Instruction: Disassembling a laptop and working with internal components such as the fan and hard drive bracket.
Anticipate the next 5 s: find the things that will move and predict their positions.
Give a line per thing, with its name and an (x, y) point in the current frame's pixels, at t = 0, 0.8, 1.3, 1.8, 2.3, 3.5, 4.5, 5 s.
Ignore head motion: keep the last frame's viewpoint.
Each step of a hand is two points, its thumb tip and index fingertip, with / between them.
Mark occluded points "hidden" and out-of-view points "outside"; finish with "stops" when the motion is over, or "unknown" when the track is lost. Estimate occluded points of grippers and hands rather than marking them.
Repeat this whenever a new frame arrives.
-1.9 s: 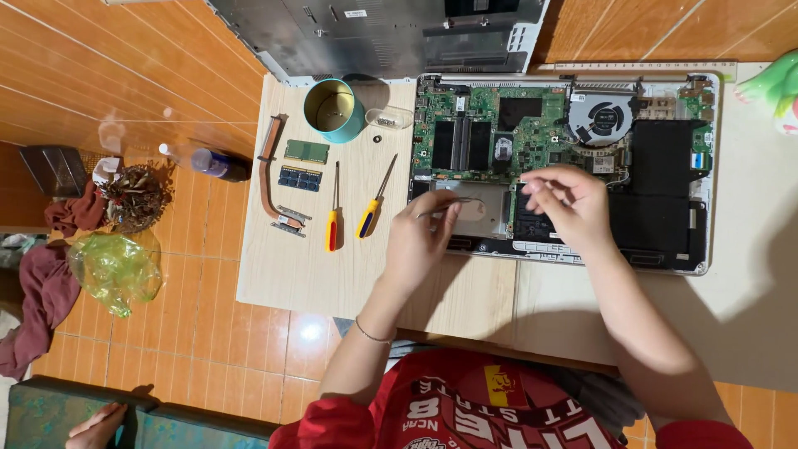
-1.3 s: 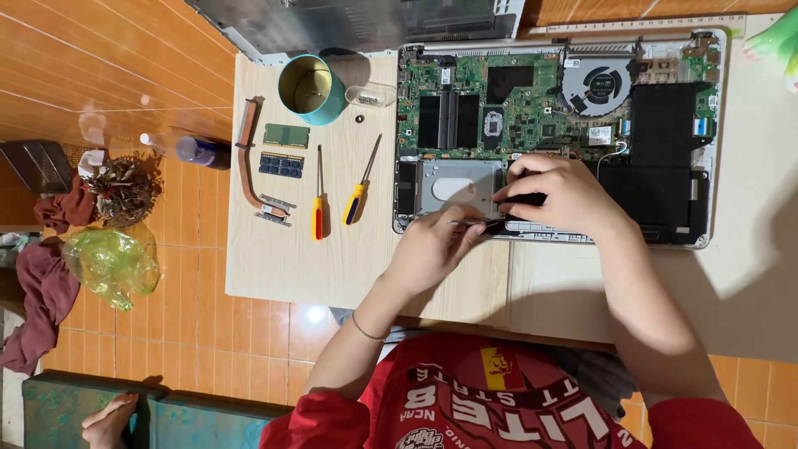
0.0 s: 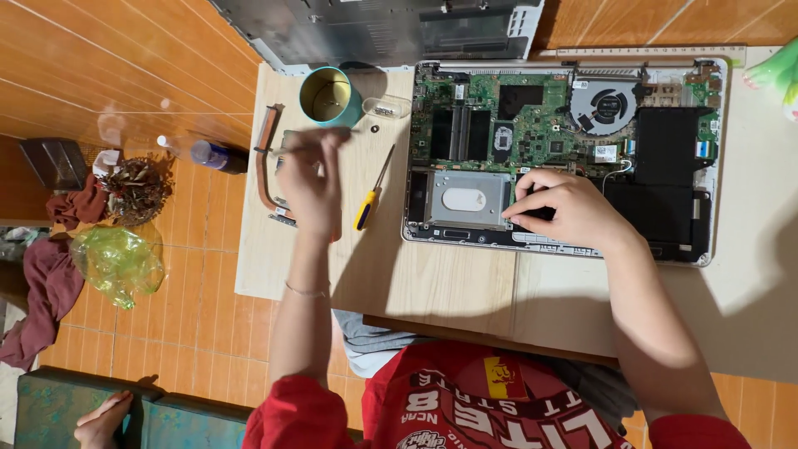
metal tweezers: (303, 148) (359, 212) (387, 244) (394, 235) stops
left hand: (335, 135)/(335, 134) (361, 213)/(358, 206) (375, 240)/(386, 213) (379, 205)/(377, 181) (373, 195)/(368, 177) (314, 212)/(314, 194) (426, 171)/(425, 162) (443, 164)/(443, 162)
right hand: (517, 223)/(505, 217) (492, 238)/(495, 224) (489, 237)/(500, 230) (445, 249)/(458, 202) (427, 250)/(449, 195) stops

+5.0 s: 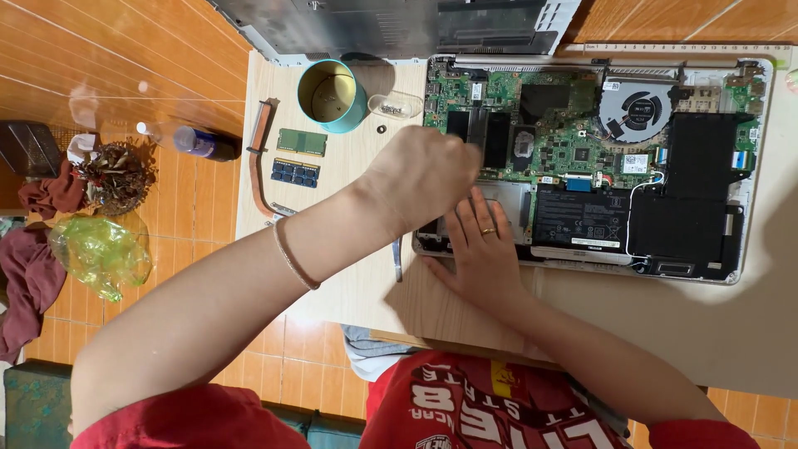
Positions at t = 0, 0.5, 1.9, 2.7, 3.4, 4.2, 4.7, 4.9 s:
left hand: (449, 177)/(449, 174) (471, 174)/(470, 166) (478, 138)/(462, 146) (463, 154)/(455, 158) (466, 157)/(468, 153) (469, 164)/(472, 156) (476, 145)/(459, 151) (468, 172)/(470, 162)

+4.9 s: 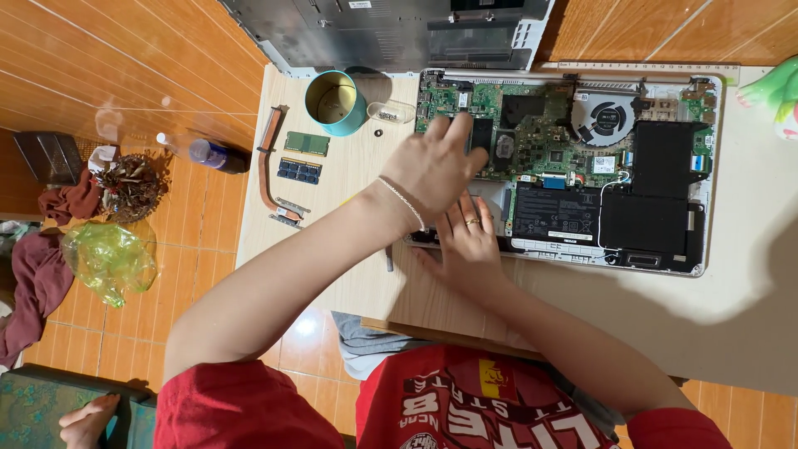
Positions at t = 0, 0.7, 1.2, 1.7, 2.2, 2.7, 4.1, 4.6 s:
metal tweezers: (388, 256) (388, 256) (388, 256) (388, 256) (375, 231) (366, 219) (298, 166) (303, 164)
yellow and red screwdriver: hidden (334, 194) (313, 198) (340, 194) stops
left hand: (452, 171)/(453, 162) (329, 188)/(329, 183) (304, 206)/(302, 205) (358, 224)/(353, 217) (384, 244)/(370, 240) (375, 246)/(377, 236) (321, 164)/(317, 160) (325, 160)/(321, 157)

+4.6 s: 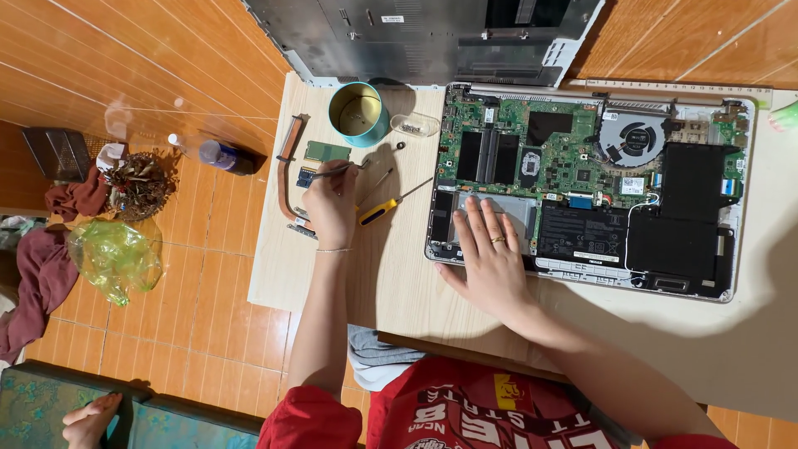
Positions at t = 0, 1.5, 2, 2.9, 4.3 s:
metal tweezers: (333, 171) (416, 217) (415, 232) stops
silver hard drive bracket: (499, 217) (499, 217) (502, 221) (505, 224) (328, 277)
left hand: (352, 167)/(347, 164) (400, 239)/(422, 225) (465, 213)/(450, 221) (458, 222)/(455, 219) (287, 288)/(288, 274)
right hand: (440, 265)/(461, 214) (478, 304)/(508, 260) (517, 297)/(550, 261) (573, 281)/(585, 244) (568, 295)/(567, 282)

